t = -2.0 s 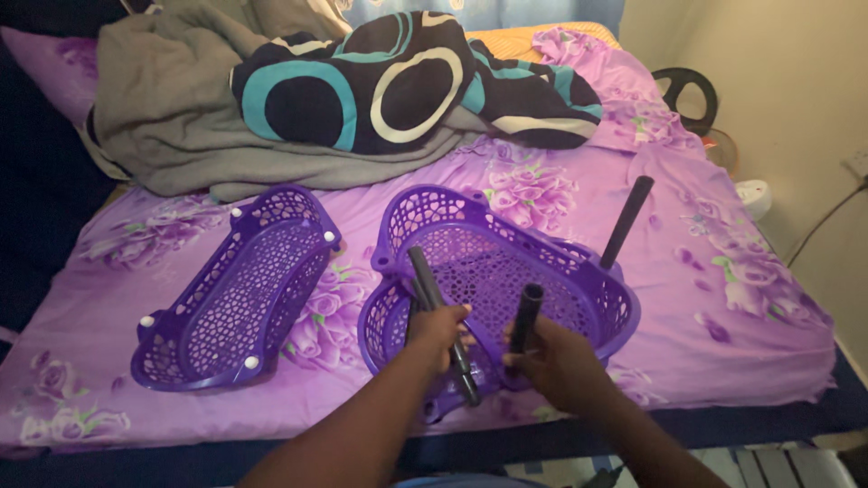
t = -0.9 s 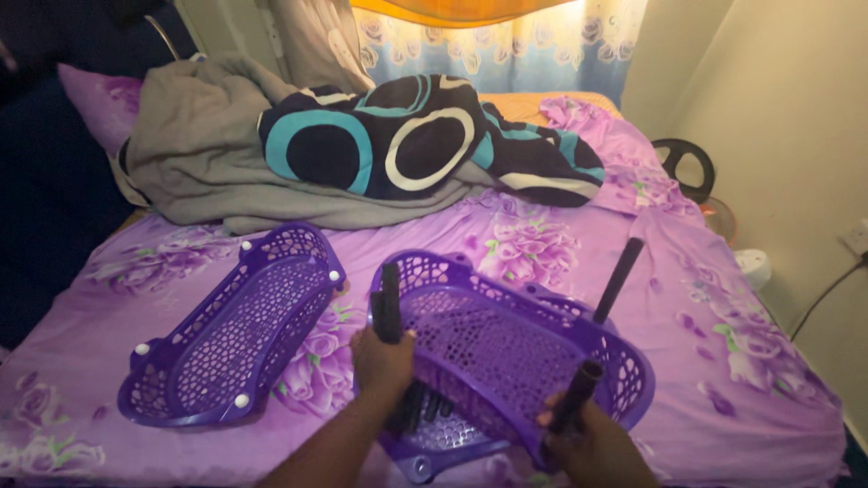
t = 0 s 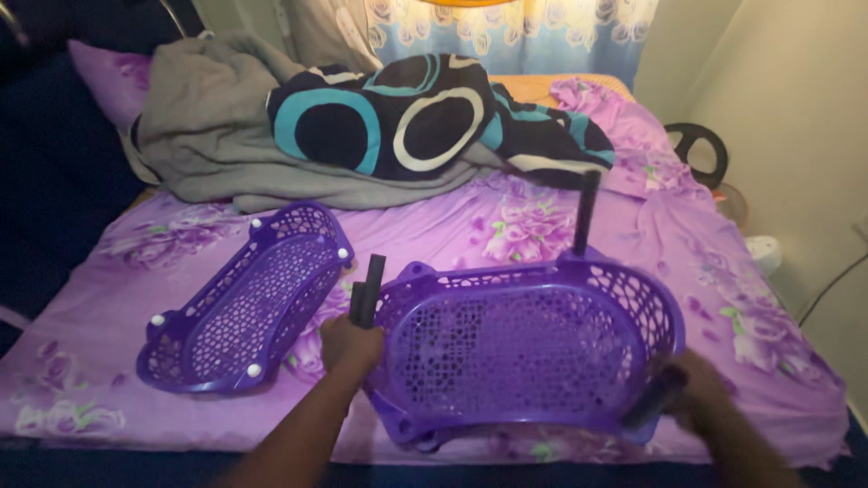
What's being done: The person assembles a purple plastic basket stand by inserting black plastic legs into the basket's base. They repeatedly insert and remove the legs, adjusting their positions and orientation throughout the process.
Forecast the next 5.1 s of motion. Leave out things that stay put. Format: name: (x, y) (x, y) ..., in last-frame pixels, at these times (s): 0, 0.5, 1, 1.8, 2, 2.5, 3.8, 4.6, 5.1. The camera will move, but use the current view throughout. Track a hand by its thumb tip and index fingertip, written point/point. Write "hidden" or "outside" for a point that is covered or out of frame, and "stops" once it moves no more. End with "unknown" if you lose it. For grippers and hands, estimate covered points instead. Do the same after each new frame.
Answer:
purple plastic basket: (522, 346) (517, 348) (502, 338) (499, 341) (490, 331) (490, 331) (466, 337) (459, 339) (455, 343)
black plastic tube leg: (654, 400) (658, 319) (647, 310) (643, 326) (637, 325) (637, 325) (635, 342) (605, 361) (601, 345)
black plastic tube leg: (357, 312) (360, 340) (338, 358) (346, 363) (360, 335) (413, 382) (450, 432) (443, 446) (431, 425)
black plastic tube leg: (370, 298) (371, 326) (348, 343) (357, 349) (371, 321) (425, 338) (425, 387) (356, 316) (341, 322)
left hand: (382, 326)/(361, 323) (376, 358)/(368, 359) (362, 371)/(352, 363) (367, 380)/(355, 374) (369, 358)/(363, 348) (427, 394)/(455, 354) (386, 402)/(396, 401) (347, 343)/(355, 291) (348, 337)/(361, 292)
right hand: (654, 373)/(655, 369) (647, 316)/(640, 318) (632, 320)/(622, 316) (581, 403)/(574, 407) (517, 393)/(511, 398) (427, 370)/(432, 352) (448, 444)/(457, 419) (438, 457)/(454, 435) (418, 431)/(435, 412)

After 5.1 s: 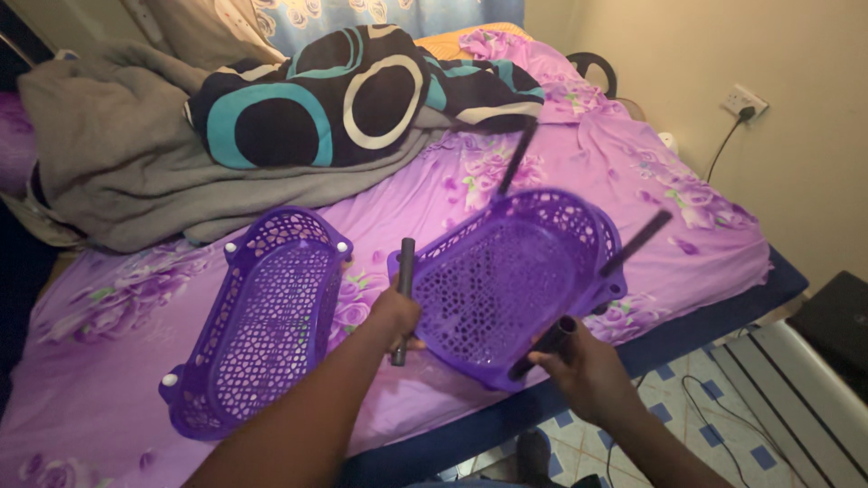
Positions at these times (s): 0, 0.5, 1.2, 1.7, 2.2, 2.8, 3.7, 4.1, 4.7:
purple plastic basket: (509, 285) (508, 281) (510, 284) (510, 285) (509, 286) (505, 238) (495, 260) (520, 284) (531, 277)
black plastic tube leg: (635, 243) (639, 228) (639, 233) (636, 235) (638, 234) (573, 115) (530, 145) (507, 149) (518, 149)
black plastic tube leg: (542, 348) (542, 340) (542, 345) (541, 345) (540, 344) (562, 259) (634, 247) (647, 229) (653, 221)
black plastic tube leg: (403, 301) (402, 301) (402, 303) (400, 304) (399, 303) (416, 323) (433, 312) (430, 274) (510, 242)
left hand: (417, 311)/(409, 269) (419, 309)/(415, 289) (420, 310)/(415, 287) (418, 312)/(415, 283) (417, 311)/(413, 286) (438, 320)/(430, 313) (457, 317)/(452, 314) (450, 293)/(442, 280) (522, 276)/(517, 263)
right hand: (535, 357)/(539, 338) (533, 355)/(530, 333) (532, 361)/(533, 342) (528, 367)/(532, 337) (525, 364)/(539, 347) (489, 336)/(472, 353) (587, 321)/(577, 327) (620, 320)/(605, 326) (539, 274)/(545, 243)

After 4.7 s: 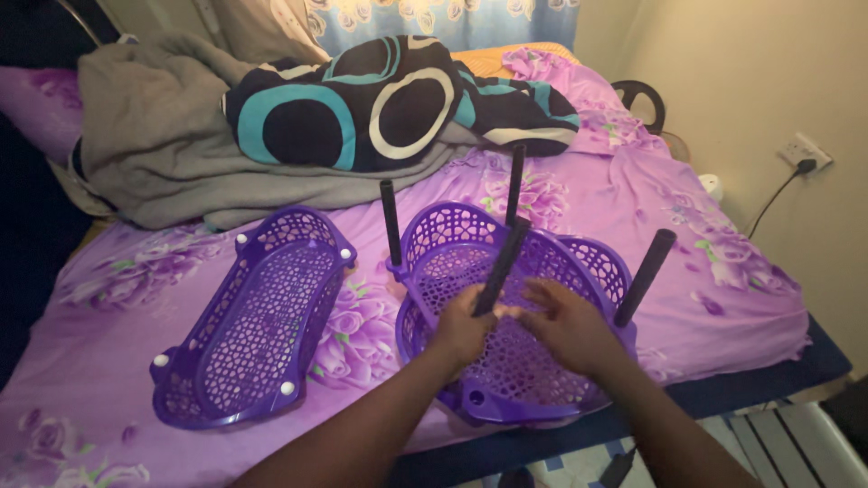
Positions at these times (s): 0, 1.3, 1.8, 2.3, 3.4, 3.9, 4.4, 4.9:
purple plastic basket: (513, 314) (487, 274) (488, 276) (489, 278) (509, 281) (512, 279) (517, 281) (523, 281)
black plastic tube leg: (515, 183) (483, 175) (484, 172) (479, 173) (521, 173) stops
black plastic tube leg: (644, 278) (608, 222) (612, 237) (610, 232) (645, 255) (648, 258) (652, 261) (653, 253)
black plastic tube leg: (496, 275) (521, 298) (505, 312) (506, 311) (507, 319) (507, 318) (541, 310) (576, 315)
left hand: (503, 312)/(501, 298) (474, 332)/(474, 342) (475, 340)/(483, 346) (481, 342)/(487, 348) (482, 347)/(490, 353) (480, 347)/(487, 356) (500, 334)/(497, 351) (517, 345)/(515, 354)
right hand: (518, 314)/(532, 282) (513, 306)/(515, 290) (494, 324)/(500, 304) (498, 324)/(492, 302) (496, 342)/(494, 311) (497, 338)/(502, 326) (551, 368)/(571, 327) (597, 354)/(585, 356)

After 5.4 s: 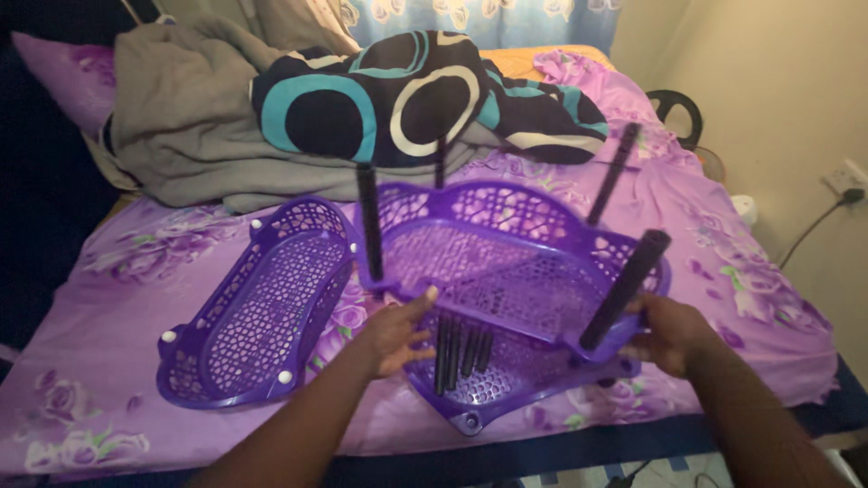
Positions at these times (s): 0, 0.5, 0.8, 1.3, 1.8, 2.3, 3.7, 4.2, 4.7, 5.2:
purple plastic basket: (505, 268) (524, 222) (467, 203) (461, 191) (442, 209) (456, 215) (423, 361) stops
purple basket with wheels: (509, 366) (509, 366) (509, 366) (509, 366) (558, 288) (637, 306) (721, 303) (638, 267) (535, 256) (501, 247)
black plastic tube leg: (441, 156) (391, 163) (360, 171) (352, 161) (333, 155) hidden (392, 197) stops
black plastic tube leg: (613, 174) (539, 171) (491, 138) (482, 135) (472, 132) (483, 145) (525, 172) stops
black plastic tube leg: (624, 290) (588, 217) (535, 145) (536, 153) (535, 155) (542, 184) (563, 292) stops
left hand: (427, 298)/(434, 306) (417, 281)/(426, 287) (410, 246)/(421, 250) (410, 248)/(412, 251) (406, 250)/(410, 253) (416, 258)/(416, 265) (482, 327)/(484, 336) (457, 279)/(459, 274) (382, 242)/(402, 245) (400, 262)/(439, 263)
right hand: (632, 301)/(621, 307) (611, 254)/(595, 268) (561, 318)/(554, 340) (552, 371)/(543, 378) (599, 355)/(589, 353) (686, 371)/(673, 367) (834, 359)/(811, 351) (754, 274)/(741, 272) (653, 218)/(641, 209) (593, 199)/(582, 208)

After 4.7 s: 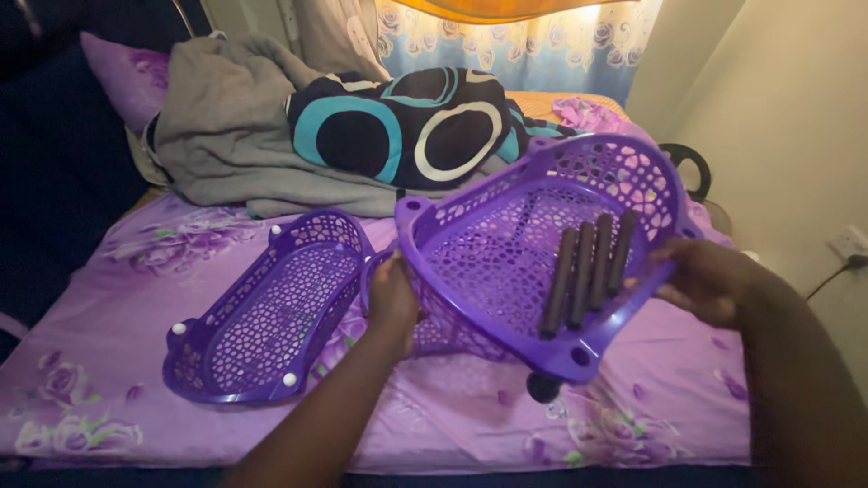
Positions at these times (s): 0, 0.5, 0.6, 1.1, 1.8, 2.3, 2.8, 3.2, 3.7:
purple plastic basket: (427, 325) (427, 325) (427, 325) (427, 325) (427, 325) (427, 325) (427, 325) (495, 304) (497, 307)
purple basket with wheels: (542, 258) (517, 246) (518, 247) (526, 264) (542, 264) (521, 267) (533, 247) (540, 236) (545, 234)
black plastic tube leg: (413, 213) (413, 213) (413, 213) (413, 213) (413, 213) (413, 213) (413, 213) (425, 203) (424, 198)
black plastic tube leg: (567, 322) (567, 322) (567, 322) (567, 322) (567, 322) (567, 322) (567, 322) (574, 308) (576, 307)
left hand: (401, 251)/(418, 258) (416, 269)/(451, 277) (397, 265)/(446, 272) (452, 268)/(461, 284) (447, 262)/(469, 293) (434, 272)/(453, 308) (426, 269)/(443, 307) (430, 256)/(462, 297) (432, 252)/(464, 294)
right hand: (656, 255)/(646, 246) (601, 233)/(590, 241) (597, 233)/(584, 240) (581, 261)/(574, 264) (483, 341)/(486, 337) (585, 332)/(574, 333) (532, 353)/(520, 368) (517, 330)/(504, 334) (519, 329)/(505, 335)

